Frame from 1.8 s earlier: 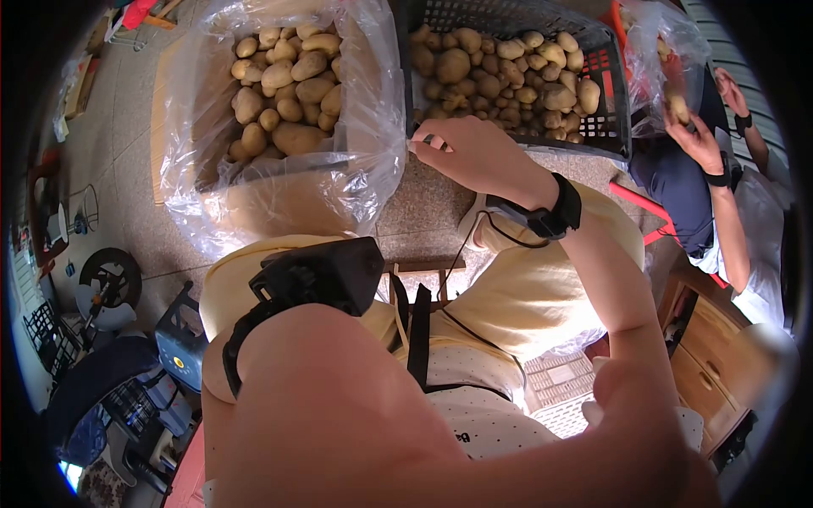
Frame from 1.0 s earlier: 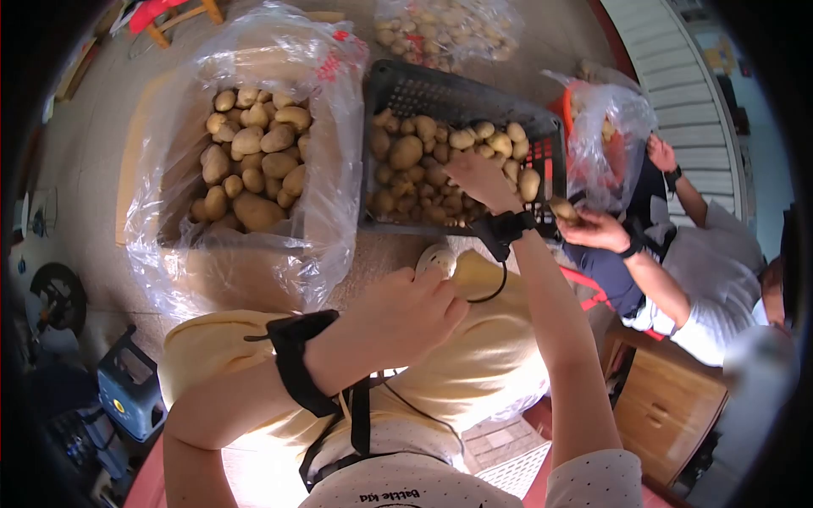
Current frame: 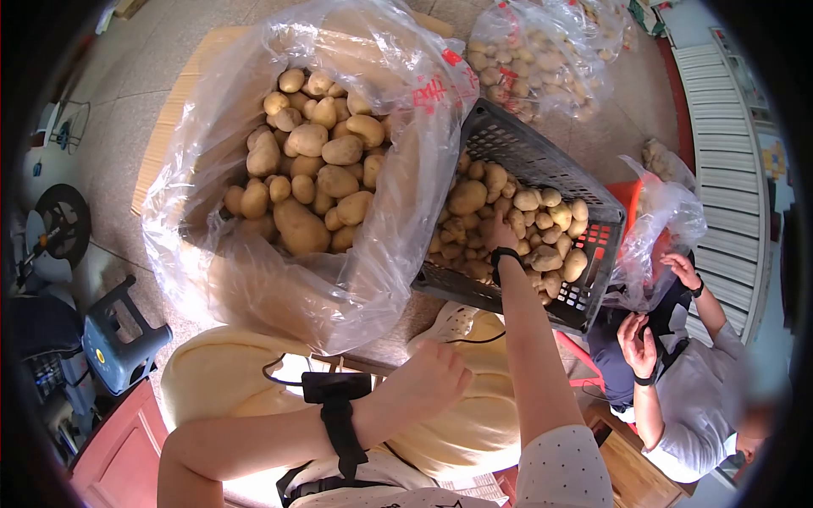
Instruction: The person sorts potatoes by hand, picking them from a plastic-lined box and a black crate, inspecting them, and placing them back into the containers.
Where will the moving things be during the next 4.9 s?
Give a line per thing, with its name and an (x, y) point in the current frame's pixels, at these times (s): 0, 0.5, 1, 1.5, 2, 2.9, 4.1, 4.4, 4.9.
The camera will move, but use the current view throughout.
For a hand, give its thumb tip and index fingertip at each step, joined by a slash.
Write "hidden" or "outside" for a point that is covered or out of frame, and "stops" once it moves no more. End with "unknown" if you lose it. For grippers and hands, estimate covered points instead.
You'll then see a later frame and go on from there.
round tan potato: hidden (495, 216) (505, 237) (429, 279) (435, 263) (402, 249) (440, 270) (427, 274) (324, 172)
left hand: (444, 385)/(446, 372) (445, 377)/(446, 368) (475, 376)/(500, 364) (424, 382)/(478, 326) (448, 374)/(470, 294) (430, 340)/(419, 272) (443, 357)/(465, 297) (436, 355)/(440, 290) (339, 229)/(296, 197)
right hand: (483, 240)/(497, 212) (492, 233)/(506, 208) (500, 279)/(528, 248) (462, 333)/(449, 310) (492, 313)/(436, 314) (468, 310)/(418, 314) (496, 299)/(417, 312) (485, 303)/(408, 327) (476, 310)/(408, 334)

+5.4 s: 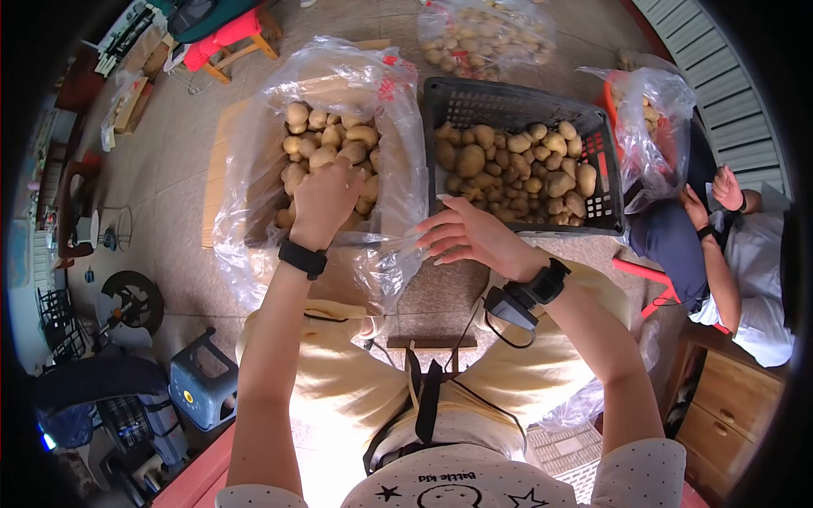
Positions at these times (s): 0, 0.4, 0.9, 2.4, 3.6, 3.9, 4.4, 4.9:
large oblong yellow potato: (586, 179) (586, 179) (586, 179) (586, 179) (583, 183) (585, 187) (578, 178) (501, 145)
left hand: (361, 175)/(345, 169) (376, 181)/(368, 173) (392, 189)/(386, 178) (398, 192)/(390, 179) (412, 202)/(405, 191) (414, 204)/(407, 191) (415, 202)/(407, 194) (404, 195)/(398, 173)
right hand: (450, 197)/(421, 233) (441, 212)/(421, 237) (450, 211)/(442, 224) (591, 189)/(597, 166) (590, 187)/(582, 163) (595, 198)/(584, 174) (584, 197)/(593, 173) (516, 159)/(528, 146)

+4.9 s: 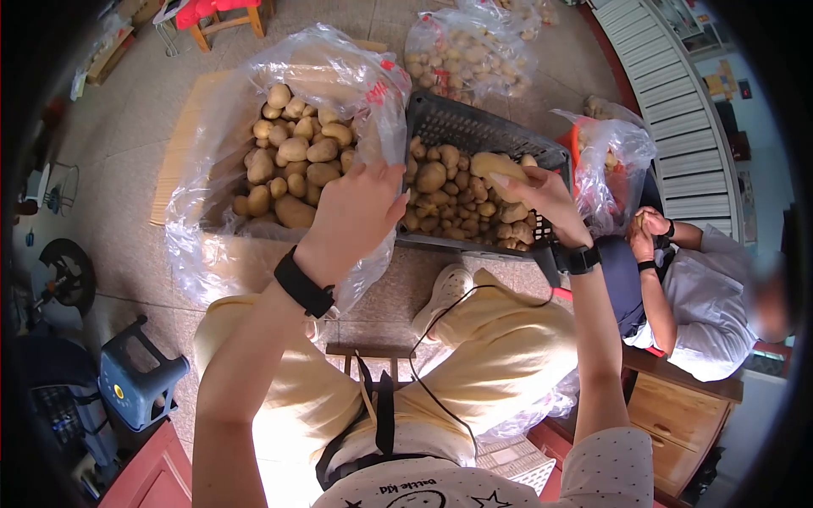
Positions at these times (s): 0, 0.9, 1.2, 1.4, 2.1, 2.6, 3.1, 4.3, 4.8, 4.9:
large oblong yellow potato: (498, 171) (436, 188) (427, 188) (403, 179) (404, 194) (335, 186) (315, 200) (304, 196) stops
left hand: (399, 201)/(396, 179) (407, 158)/(429, 175) (407, 170)/(433, 189) (393, 152)/(418, 165) (411, 213)/(413, 163) (332, 207)/(335, 165) (313, 215)/(322, 181) (396, 242)/(395, 230) (404, 254)/(417, 228) (404, 252)/(418, 224)
right hand: (502, 185)/(509, 176) (462, 175)/(403, 205) (453, 181)/(397, 223) (449, 180)/(406, 232) (461, 179)/(419, 216) (458, 181)/(425, 197) (462, 180)/(428, 196) (430, 238)/(432, 240) (474, 206)/(475, 212) (471, 206)/(474, 212)

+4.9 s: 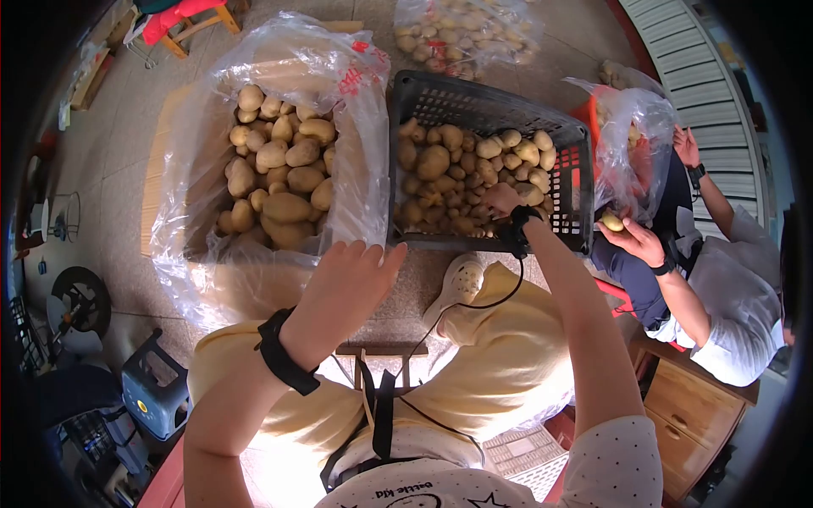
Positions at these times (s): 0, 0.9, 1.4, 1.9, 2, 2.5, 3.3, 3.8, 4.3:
medium oval tan potato: hidden hidden hidden hidden hidden (469, 198) (387, 230) (390, 221) (380, 199)
left hand: (385, 280)/(400, 247) (401, 286)/(401, 251) (396, 286)/(391, 258) (390, 282)/(383, 255) (388, 281)/(382, 255) (387, 274)/(375, 252) (335, 196)/(350, 182) (386, 237)/(390, 182) (394, 229)/(388, 202)
right hand: (477, 196)/(482, 202) (456, 217)/(461, 211) (457, 203)/(458, 202) (465, 226)/(469, 219) (463, 216)/(465, 210) (457, 190)/(473, 198) (397, 204)/(378, 232) (411, 207)/(377, 212) (413, 198)/(371, 213)

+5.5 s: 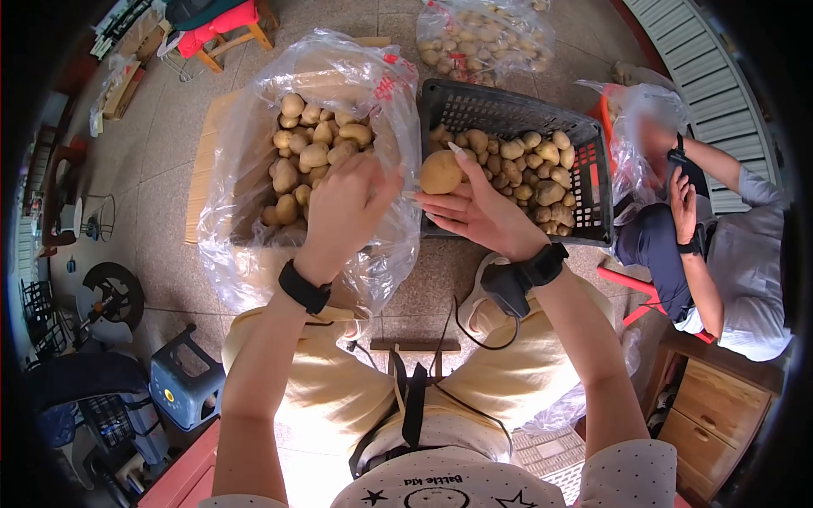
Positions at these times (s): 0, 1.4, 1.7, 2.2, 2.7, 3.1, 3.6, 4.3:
left hand: (394, 185)/(379, 163) (360, 194)/(346, 187) (374, 158)/(363, 135) unknown
right hand: (466, 155)/(425, 183) (447, 186)/(416, 207) (450, 189)/(421, 208) (455, 183)/(422, 201) (453, 178)/(423, 199) (449, 175)/(419, 192) (452, 169)/(423, 186) (462, 163)/(431, 178)

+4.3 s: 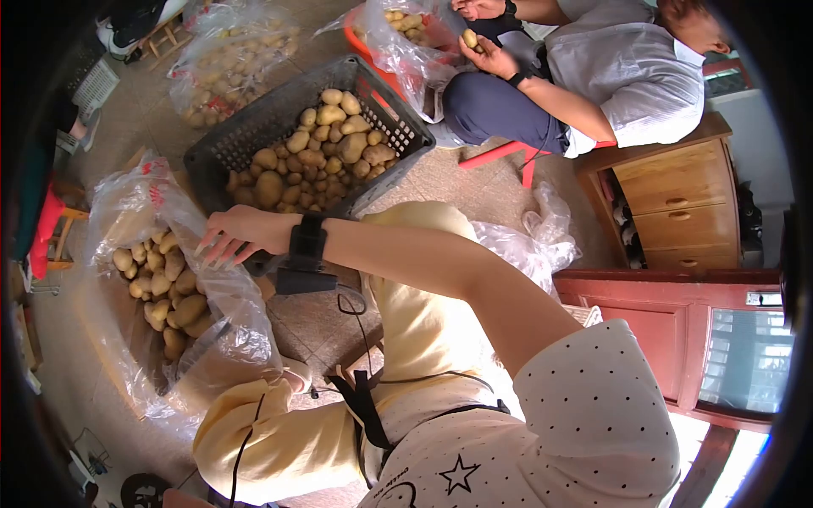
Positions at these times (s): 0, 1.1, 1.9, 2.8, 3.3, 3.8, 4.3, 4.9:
right hand: (209, 221)/(205, 249) (207, 202)/(199, 232) (206, 198)/(196, 230) (302, 147)/(309, 145) (377, 134)/(368, 125) (370, 139)/(370, 126) (371, 141)/(379, 130) (326, 131)/(338, 121)

